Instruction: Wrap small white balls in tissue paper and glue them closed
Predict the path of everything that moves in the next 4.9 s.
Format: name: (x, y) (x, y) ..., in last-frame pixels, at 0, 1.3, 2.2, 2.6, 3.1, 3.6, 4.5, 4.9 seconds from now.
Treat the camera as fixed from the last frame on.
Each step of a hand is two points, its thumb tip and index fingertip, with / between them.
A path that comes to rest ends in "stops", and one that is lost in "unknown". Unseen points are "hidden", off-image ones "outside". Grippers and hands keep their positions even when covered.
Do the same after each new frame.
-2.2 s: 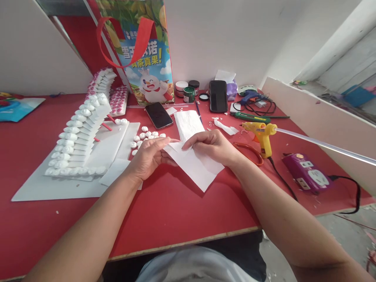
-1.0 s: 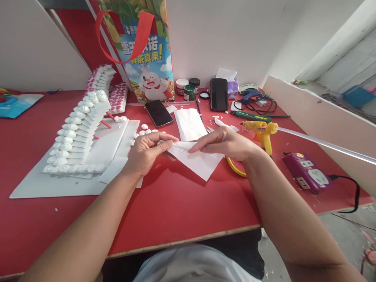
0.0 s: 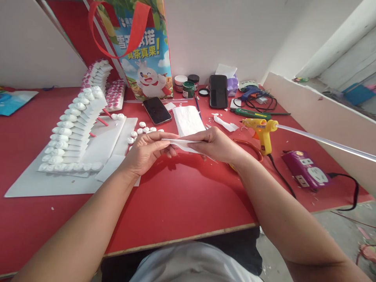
white tissue paper sheet: (186, 146) (184, 149) (184, 149) (182, 147) (184, 152) (203, 153) (205, 155) (206, 155)
left hand: (173, 142)/(178, 137) (183, 149)/(184, 146) (182, 150)/(184, 149) (182, 148)/(182, 146) (184, 151)/(180, 162) (181, 143)/(174, 155) stops
right hand: (191, 146)/(177, 141) (177, 151)/(189, 161) (182, 147)/(184, 158) (184, 147)/(188, 156) (182, 153)/(187, 162) (188, 138)/(189, 144) (189, 137)/(180, 140) (187, 139)/(178, 142)

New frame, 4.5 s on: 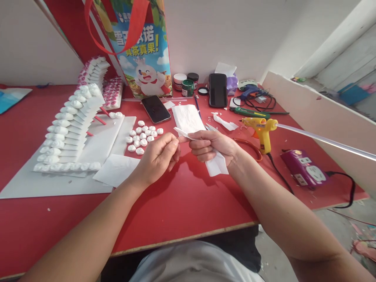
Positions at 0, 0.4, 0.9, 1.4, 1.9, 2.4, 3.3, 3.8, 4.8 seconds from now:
white tissue paper sheet: (206, 154) (206, 154) (206, 155) (206, 155) (182, 140) (181, 145) (181, 150) (211, 164) (182, 143)
left hand: (178, 140)/(177, 154) (178, 141)/(177, 153) (177, 141)/(180, 154) (171, 136)/(173, 144) (181, 138)/(177, 140) (184, 145)/(178, 145) (185, 150)/(177, 162) (180, 150)/(176, 160) (183, 151)/(174, 159)
right hand: (189, 136)/(180, 139) (187, 138)/(178, 141) (188, 137)/(178, 140) (188, 137)/(179, 141) (184, 140)/(188, 151) (182, 147)/(180, 157) (187, 149)/(189, 158) (186, 148)/(191, 156) (186, 150)/(195, 156)

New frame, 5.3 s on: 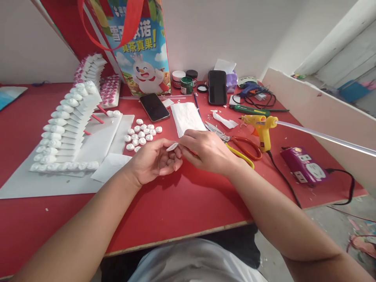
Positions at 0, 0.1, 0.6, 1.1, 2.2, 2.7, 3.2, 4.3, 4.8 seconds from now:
white tissue paper sheet: (173, 146) (173, 146) (181, 141) (196, 166) (199, 163) (194, 156) (198, 156) (196, 161) (194, 154)
left hand: (175, 144)/(175, 156) (174, 145)/(173, 153) (178, 142)/(174, 152) (171, 142)/(173, 152) (180, 140)/(187, 138) (176, 137)/(180, 136) (176, 137)/(181, 136) (178, 136)/(185, 135) (176, 134)/(180, 134)
right hand: (182, 148)/(183, 153) (182, 147)/(183, 152) (184, 143)/(185, 146) (180, 139)/(183, 146) (180, 137)/(185, 141) (186, 126)/(180, 139) (177, 136)/(181, 141) (179, 134)/(187, 140) (186, 119)/(185, 135)

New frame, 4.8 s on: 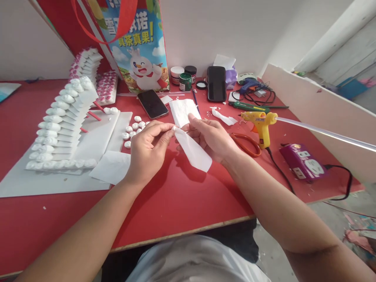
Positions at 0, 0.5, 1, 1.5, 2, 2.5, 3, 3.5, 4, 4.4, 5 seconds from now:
white tissue paper sheet: (193, 151) (195, 150) (198, 150) (196, 157) (191, 159) (192, 157) (191, 152) (182, 134) (178, 129) (179, 131) (188, 141)
left hand: (174, 131)/(179, 131) (174, 133)/(179, 131) (174, 133)/(176, 130) (176, 133)/(179, 131) (175, 132)/(180, 131) (179, 133)/(187, 131) (175, 132)/(181, 132) (175, 131)/(177, 129) (173, 132)/(181, 126) (178, 134)/(186, 129) (173, 129)/(174, 126)
right hand: (184, 116)/(183, 132) (179, 127)/(175, 136) (174, 131)/(181, 137) (175, 133)/(182, 143) (174, 132)/(178, 143) (180, 132)/(182, 143) (184, 120)/(176, 137) (172, 131)/(178, 134) (175, 130)/(179, 137) (178, 132)/(181, 139) (172, 131)/(182, 137)

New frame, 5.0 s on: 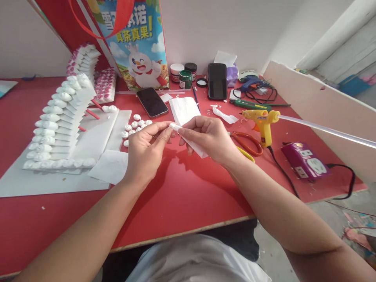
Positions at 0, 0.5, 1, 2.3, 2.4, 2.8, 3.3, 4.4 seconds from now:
white tissue paper sheet: (189, 139) (192, 147) (190, 142) (178, 126) (178, 125) (180, 129) (189, 134) (181, 132)
left hand: (174, 128)/(175, 125) (179, 131)/(185, 121) (179, 129)/(178, 124) (176, 129)/(179, 122) (176, 130)/(181, 123) (179, 131)/(183, 125) (178, 128)/(179, 125) (181, 133)/(184, 130)
right hand: (173, 130)/(183, 136) (178, 122)/(185, 135) (180, 117)/(182, 136) (177, 128)/(181, 139) (177, 129)/(180, 141) (181, 131)/(182, 139) (196, 100)/(189, 127) (181, 132)/(183, 143)

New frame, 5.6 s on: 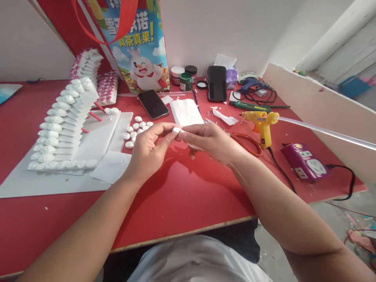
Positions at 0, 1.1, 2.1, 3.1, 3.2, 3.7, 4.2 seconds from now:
white tissue paper sheet: (178, 131) (180, 132) (184, 130) (187, 135) (188, 136) (177, 129) (179, 127)
right hand: (177, 133)/(176, 143) (183, 134)/(187, 147) (177, 129)/(187, 140) (188, 120)/(179, 132) (187, 123)/(179, 132) (179, 130)/(182, 137) (179, 130)/(183, 141)

